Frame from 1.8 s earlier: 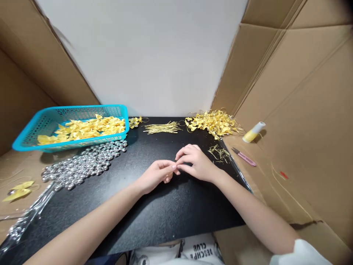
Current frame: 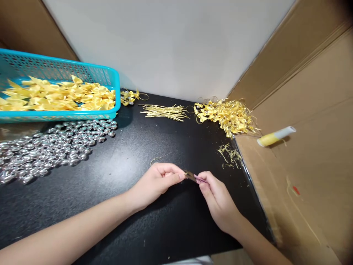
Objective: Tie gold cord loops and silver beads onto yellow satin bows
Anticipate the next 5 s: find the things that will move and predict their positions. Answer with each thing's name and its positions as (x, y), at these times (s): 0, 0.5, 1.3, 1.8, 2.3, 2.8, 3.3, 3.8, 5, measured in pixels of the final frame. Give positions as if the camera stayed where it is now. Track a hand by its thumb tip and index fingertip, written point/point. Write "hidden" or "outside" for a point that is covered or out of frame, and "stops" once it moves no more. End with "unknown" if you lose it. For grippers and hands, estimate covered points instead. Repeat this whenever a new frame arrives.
pink thread snips: (197, 178) (197, 180) (258, 165) stops
gold cord with needle: (168, 169) (169, 170) (157, 162) (155, 163) (165, 193) (183, 191) (210, 179) (210, 180) (194, 178)
left hand: (186, 174)/(183, 182) (188, 176)/(185, 184) (189, 182)/(186, 190) (190, 185)/(186, 192) outside outside (133, 182)/(142, 166) outside (56, 92)/(50, 84)
right hand: (200, 181)/(197, 188) (200, 180)/(198, 189) (222, 165)/(221, 158) (218, 154)/(217, 164) (163, 176)/(151, 195) (183, 138)/(175, 149) (252, 132)/(221, 110) (225, 157)/(225, 148) (188, 169)/(184, 169)

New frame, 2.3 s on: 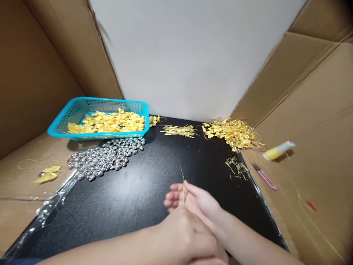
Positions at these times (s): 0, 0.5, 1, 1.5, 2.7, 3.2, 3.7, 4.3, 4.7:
gold cord with needle: (184, 193) (198, 194) (219, 178) (220, 185) (207, 187) (207, 185) (207, 185) (217, 174) (217, 174)
handful of yellow satin bows: hidden hidden hidden hidden hidden (123, 121) (124, 110) (177, 161) (184, 165)
left hand: outside outside/(192, 264) (160, 183)/(166, 171) (41, 181)/(35, 175) (110, 120)/(107, 115) (130, 123)/(129, 117) (131, 111)/(129, 107) (182, 160)/(182, 153) (180, 156)/(181, 162)
right hand: (182, 178)/(175, 192) (198, 148)/(192, 155) (235, 141)/(220, 130) (228, 161)/(228, 156) (201, 178)/(197, 177) (204, 174)/(201, 175) (204, 174)/(202, 177) (202, 176)/(198, 176) (191, 170)/(189, 162)

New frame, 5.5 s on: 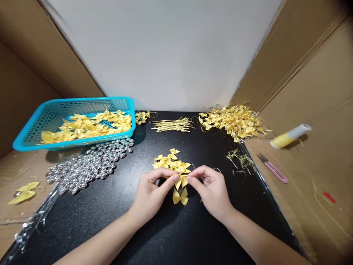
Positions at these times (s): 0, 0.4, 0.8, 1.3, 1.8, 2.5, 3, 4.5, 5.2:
yellow satin bow: (181, 180) (183, 180) (181, 187) (180, 187) (182, 184) (180, 191) (179, 181) (181, 194) (181, 194)
left hand: (179, 176)/(180, 178) (178, 179)/(180, 183) (178, 183)/(176, 188) (176, 178)/(174, 187) (182, 188)/(176, 191) (177, 192)/(181, 174) (181, 181)/(181, 171) (181, 196)/(171, 198) (179, 187)/(165, 192)
right hand: (187, 176)/(187, 178) (190, 179)/(188, 183) (187, 182)/(186, 188) (186, 181)/(188, 182) (189, 183)/(187, 187) (191, 186)/(186, 194) (188, 187)/(187, 187) (182, 193)/(183, 190) (179, 192)/(182, 189)

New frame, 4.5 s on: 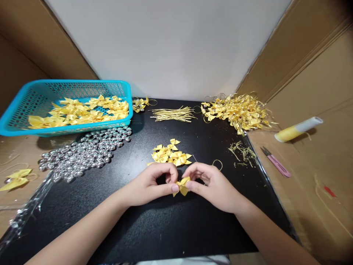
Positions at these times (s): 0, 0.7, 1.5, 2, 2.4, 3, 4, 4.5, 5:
yellow satin bow: (180, 190) (180, 190) (182, 184) (189, 182) (187, 177) (182, 188) (183, 199) (182, 199) (114, 139)
yellow satin bow: (181, 186) (180, 185) (94, 144) stops
left hand: (182, 188)/(170, 189) (180, 179)/(165, 183) (180, 196)/(182, 181) (184, 186)/(184, 187) (182, 179)/(185, 170) (179, 187)/(179, 191) (183, 192)/(173, 199) (185, 197)/(173, 197) (126, 135)/(115, 125)
right hand: (183, 185)/(184, 182) (180, 183)/(182, 180) (185, 180)/(185, 185) (193, 184)/(192, 186) (186, 177)/(186, 172) (183, 187)/(188, 189) (185, 206)/(191, 199) (184, 206)/(191, 198) (185, 167)/(184, 157)

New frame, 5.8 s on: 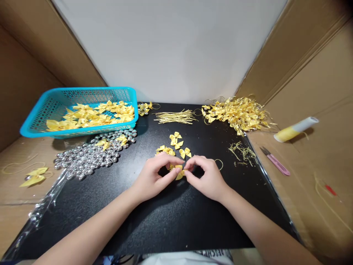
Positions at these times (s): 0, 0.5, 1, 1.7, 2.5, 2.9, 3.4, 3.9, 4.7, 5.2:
yellow satin bow: (178, 172) (186, 175) (184, 177) (184, 191) (105, 133) (112, 168) stops
yellow satin bow: (185, 153) (185, 153) (185, 153) (185, 153) (185, 153) (184, 151) (175, 161) (182, 175) (182, 178) (181, 186)
left hand: (180, 169)/(183, 165) (181, 174)/(179, 177) (184, 176)/(175, 179) (187, 181)/(177, 186) (151, 152)/(149, 150) (169, 159)/(170, 158) (179, 161)/(174, 162) (180, 173)/(184, 174) (181, 181)/(175, 183) (184, 190)/(170, 190)
right hand: (186, 172)/(186, 172) (190, 169)/(189, 172) (185, 177)/(189, 179) (186, 185)/(195, 184) (195, 163)/(192, 158) (188, 167)/(185, 154) (183, 179)/(174, 175) (185, 175)/(186, 177) (186, 177)/(188, 183) (182, 187)/(189, 186)

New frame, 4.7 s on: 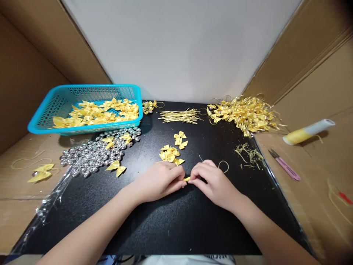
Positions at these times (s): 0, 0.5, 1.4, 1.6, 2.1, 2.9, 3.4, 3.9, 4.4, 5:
yellow satin bow: (187, 180) (186, 189) (190, 189) (142, 132) (116, 149) stops
yellow satin bow: hidden (178, 164) (178, 164) (178, 164) (179, 164) (188, 178) (188, 181) (186, 182) (188, 184) (193, 200)
left hand: (185, 182)/(179, 184) (189, 192)/(175, 192) (190, 187)/(174, 189) (147, 143)/(143, 147) (166, 156)/(165, 155) (185, 178)/(185, 175) (185, 181)/(182, 182) (187, 184)/(180, 186) (187, 188)/(181, 189) (192, 198)/(181, 199)
right hand: (190, 179)/(192, 185) (187, 190)/(194, 188) (190, 186)/(195, 184) (196, 167)/(196, 162) (184, 184)/(176, 172) (190, 175)/(192, 177) (191, 177)/(191, 179) (189, 181)/(186, 183) (189, 185)/(193, 187) (191, 195)/(203, 197)

